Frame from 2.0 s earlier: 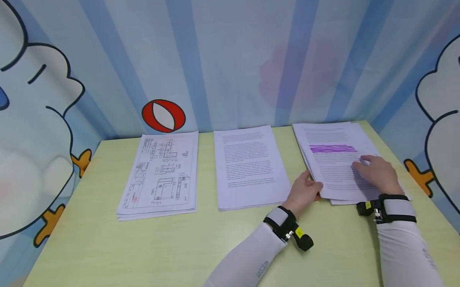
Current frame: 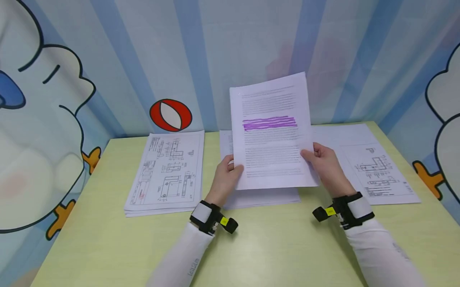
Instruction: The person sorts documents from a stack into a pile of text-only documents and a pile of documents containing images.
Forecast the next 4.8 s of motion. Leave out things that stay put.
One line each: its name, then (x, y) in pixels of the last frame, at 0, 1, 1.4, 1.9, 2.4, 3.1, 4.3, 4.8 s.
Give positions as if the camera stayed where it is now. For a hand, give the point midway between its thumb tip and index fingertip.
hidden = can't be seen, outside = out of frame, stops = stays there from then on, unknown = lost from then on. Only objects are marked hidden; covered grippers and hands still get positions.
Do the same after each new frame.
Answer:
text sheet with purple highlighting: (272, 132) (253, 164) stops
sheet with small technical drawing: (361, 162) (361, 162) (361, 162) (361, 162) (361, 162) (350, 161) (323, 148) (302, 128)
left hand: (242, 159) (224, 175) (223, 169) (254, 158) (291, 168) (322, 179) (306, 172) (279, 161)
right hand: (296, 147) (283, 163) (286, 165) (321, 149) (352, 154) (362, 159) (343, 147) (319, 139)

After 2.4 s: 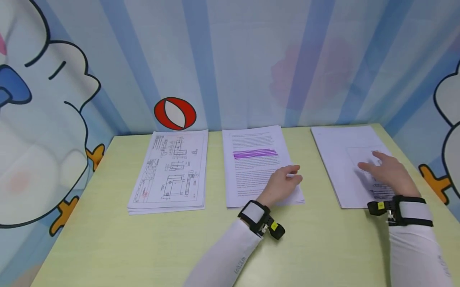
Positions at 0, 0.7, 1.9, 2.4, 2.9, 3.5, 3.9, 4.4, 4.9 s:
sheet with small technical drawing: (359, 161) (362, 164) (333, 150) (313, 129) (280, 125) (232, 124) (194, 139) (177, 164) (176, 168)
left hand: (295, 169) (327, 181) (310, 174) (284, 161) (246, 159) (196, 154) (164, 164) (145, 178) (144, 183)
right hand: (357, 156) (367, 162) (348, 149) (325, 141) (294, 142) (250, 146) (221, 153) (206, 169) (206, 176)

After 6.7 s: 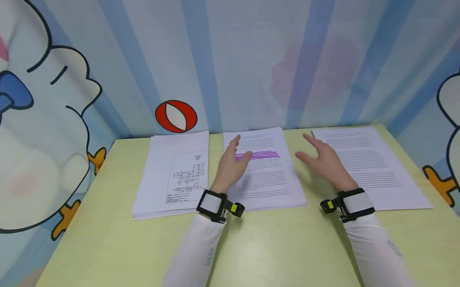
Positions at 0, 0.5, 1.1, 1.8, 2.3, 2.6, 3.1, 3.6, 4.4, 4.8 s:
plain text sheet: (367, 166) (367, 166) (367, 166) (357, 167) (347, 166) (341, 164) (331, 151) (310, 135) (265, 144) (260, 164)
left hand: (244, 144) (290, 160) (327, 180) (324, 177) (327, 180) (321, 177) (302, 171) (279, 158) (240, 167) (232, 177)
right hand: (295, 143) (334, 150) (370, 160) (364, 162) (351, 161) (345, 160) (351, 148) unknown

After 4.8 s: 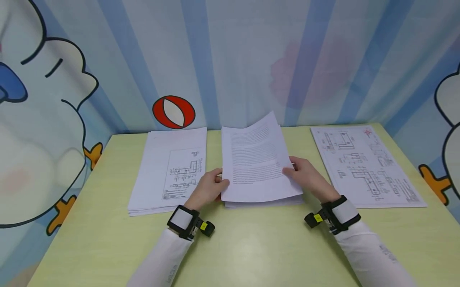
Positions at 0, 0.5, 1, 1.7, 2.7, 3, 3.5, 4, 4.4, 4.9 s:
technical drawing sheet with red star: (363, 164) (363, 164) (363, 164) (363, 164) (363, 164) (360, 164) (354, 165) (341, 163) (337, 146) (286, 125)
left hand: (229, 174) (226, 175) (223, 171) (259, 155) (318, 180) (328, 182) (321, 179) (320, 180) (307, 170) (256, 153)
right hand: (279, 163) (283, 161) (284, 163) (324, 147) (371, 159) (371, 160) (363, 163) (352, 159) (351, 146) (299, 145)

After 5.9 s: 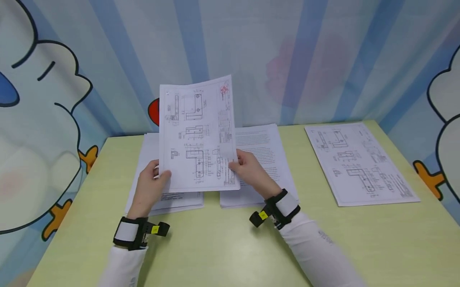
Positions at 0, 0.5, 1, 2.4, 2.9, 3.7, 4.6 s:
technical drawing sheet with red star: (198, 136) (170, 160) (169, 169) stops
left hand: (172, 164) (144, 178) (140, 186) (185, 149) (235, 143) (294, 163) (320, 173)
right hand: (226, 156) (202, 170) (201, 176) (223, 156) (267, 139) (333, 149) (358, 159)

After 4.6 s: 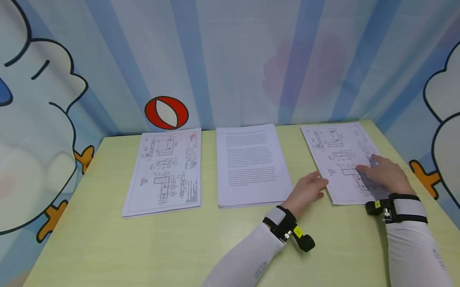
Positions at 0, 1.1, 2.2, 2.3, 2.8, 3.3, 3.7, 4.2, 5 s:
large technical drawing sheet: (349, 162) (339, 162) (301, 124) (293, 124) (249, 128) (193, 135) (167, 151) (167, 170) (167, 170)
left hand: (318, 173) (315, 172) (274, 150) (265, 149) (223, 155) (170, 161) (142, 174) (138, 183) (139, 171)

